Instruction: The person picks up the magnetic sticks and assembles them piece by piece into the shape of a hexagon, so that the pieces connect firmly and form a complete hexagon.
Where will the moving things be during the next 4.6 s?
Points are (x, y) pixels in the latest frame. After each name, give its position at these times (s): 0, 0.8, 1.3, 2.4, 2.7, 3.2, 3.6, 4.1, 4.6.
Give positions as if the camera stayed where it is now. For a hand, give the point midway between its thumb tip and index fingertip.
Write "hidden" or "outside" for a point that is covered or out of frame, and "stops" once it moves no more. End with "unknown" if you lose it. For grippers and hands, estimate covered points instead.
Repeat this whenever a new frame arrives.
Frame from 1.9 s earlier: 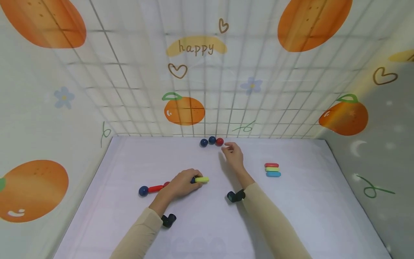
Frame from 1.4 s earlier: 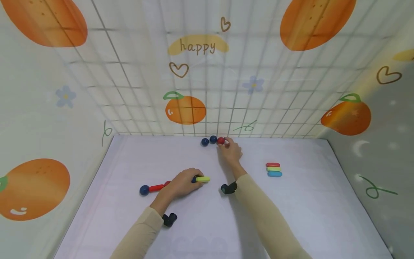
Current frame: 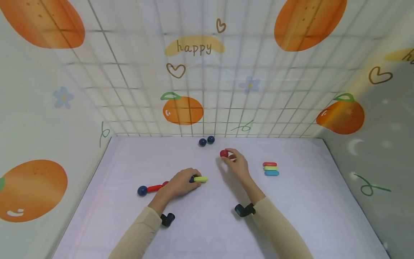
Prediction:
red magnetic ball: (224, 153) (221, 171) (216, 176) (212, 178) stops
right hand: (222, 153) (219, 170) (215, 176) (210, 178) (211, 178) (230, 176) (252, 178) (272, 174) (276, 174)

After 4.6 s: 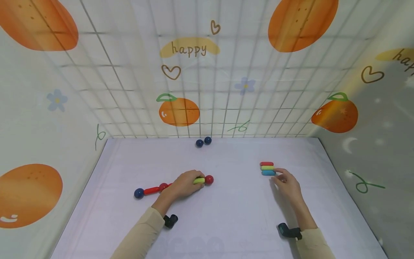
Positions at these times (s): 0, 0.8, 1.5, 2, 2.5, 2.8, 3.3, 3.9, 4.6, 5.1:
red magnetic ball: (209, 180) (209, 180) (209, 180) (209, 180) (209, 179) (209, 180) (209, 180) (201, 177) (196, 178) (196, 177)
light blue magnetic stick: (268, 173) (268, 175) (253, 176) (236, 177) (224, 178) (223, 179) (220, 180) (212, 176) (204, 176) (204, 176)
right hand: (273, 173) (270, 175) (255, 177) (238, 177) (227, 179) (225, 179) (222, 179) (214, 176) (209, 173) (212, 150)

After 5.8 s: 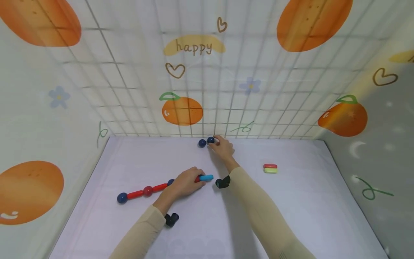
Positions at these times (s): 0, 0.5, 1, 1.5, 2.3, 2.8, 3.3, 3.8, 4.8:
dark blue magnetic ball: (211, 140) (213, 141) (219, 150) (222, 166) (220, 176) stops
right hand: (211, 139) (212, 140) (219, 149) (221, 166) (219, 176) (217, 176) (221, 177) (251, 179) (275, 170)

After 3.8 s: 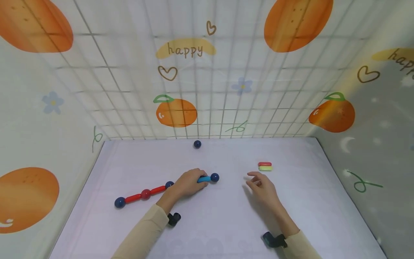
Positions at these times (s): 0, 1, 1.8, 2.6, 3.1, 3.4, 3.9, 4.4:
yellow-green magnetic stick: (265, 168) (265, 168) (265, 170) (248, 177) (235, 179) (231, 179) (226, 180) (224, 181)
right hand: (246, 178) (270, 168) (268, 171) (251, 177) (238, 179) (233, 179) (228, 180) (225, 180)

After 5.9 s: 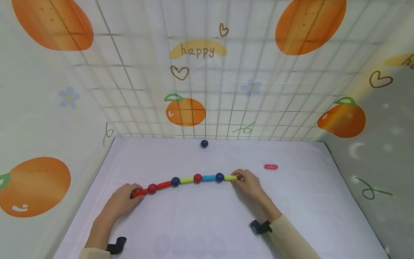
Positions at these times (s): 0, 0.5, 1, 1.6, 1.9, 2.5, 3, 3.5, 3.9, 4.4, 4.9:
magnetic stick and ball chain: (175, 182) (174, 173) (172, 173) (175, 179) (176, 180) (176, 181) (168, 182) (166, 187) (168, 186) (176, 219) (177, 219)
red magnetic ball: (198, 178) (194, 165) (190, 162) (188, 162) (187, 163) (188, 163) (185, 168) (182, 172) (182, 172) (179, 171) (177, 169)
light blue magnetic stick: (209, 178) (204, 168) (200, 166) (197, 166) (197, 166) (197, 166) (195, 169) (193, 171) (192, 172) hidden hidden
dark blue magnetic ball: (220, 177) (213, 171) (209, 168) (207, 168) (207, 168) (207, 168) (206, 170) (204, 171) stops
yellow-green magnetic stick: (230, 178) (224, 174) (220, 173) (218, 172) (218, 171) (218, 171) (216, 172) (214, 172) (214, 173) stops
left hand: (143, 194) (149, 199) (158, 202) (171, 213) (173, 215) (177, 180) (172, 182) (169, 189) (173, 179) (206, 171) (205, 172)
right hand: (230, 177) (224, 175) (219, 174) (217, 173) (217, 172) (218, 172) (217, 172) (214, 172) stops

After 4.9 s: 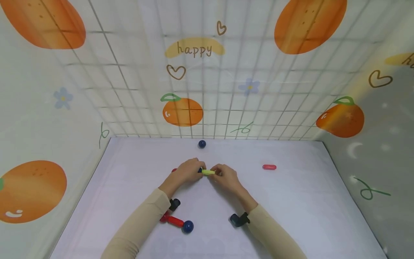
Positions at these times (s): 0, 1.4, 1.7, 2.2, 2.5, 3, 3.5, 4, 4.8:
magnetic stick and ball chain: (174, 221) (174, 221) (174, 221) (175, 221) (174, 221) (175, 221) (175, 221) (158, 190) (158, 191)
dark blue magnetic ball: (202, 144) (202, 144) (207, 145) (215, 155) (217, 164) (216, 172) stops
right hand: (209, 173) (202, 143) (206, 145) (214, 155) (216, 164) (215, 172) (214, 173) (214, 174) (218, 172)

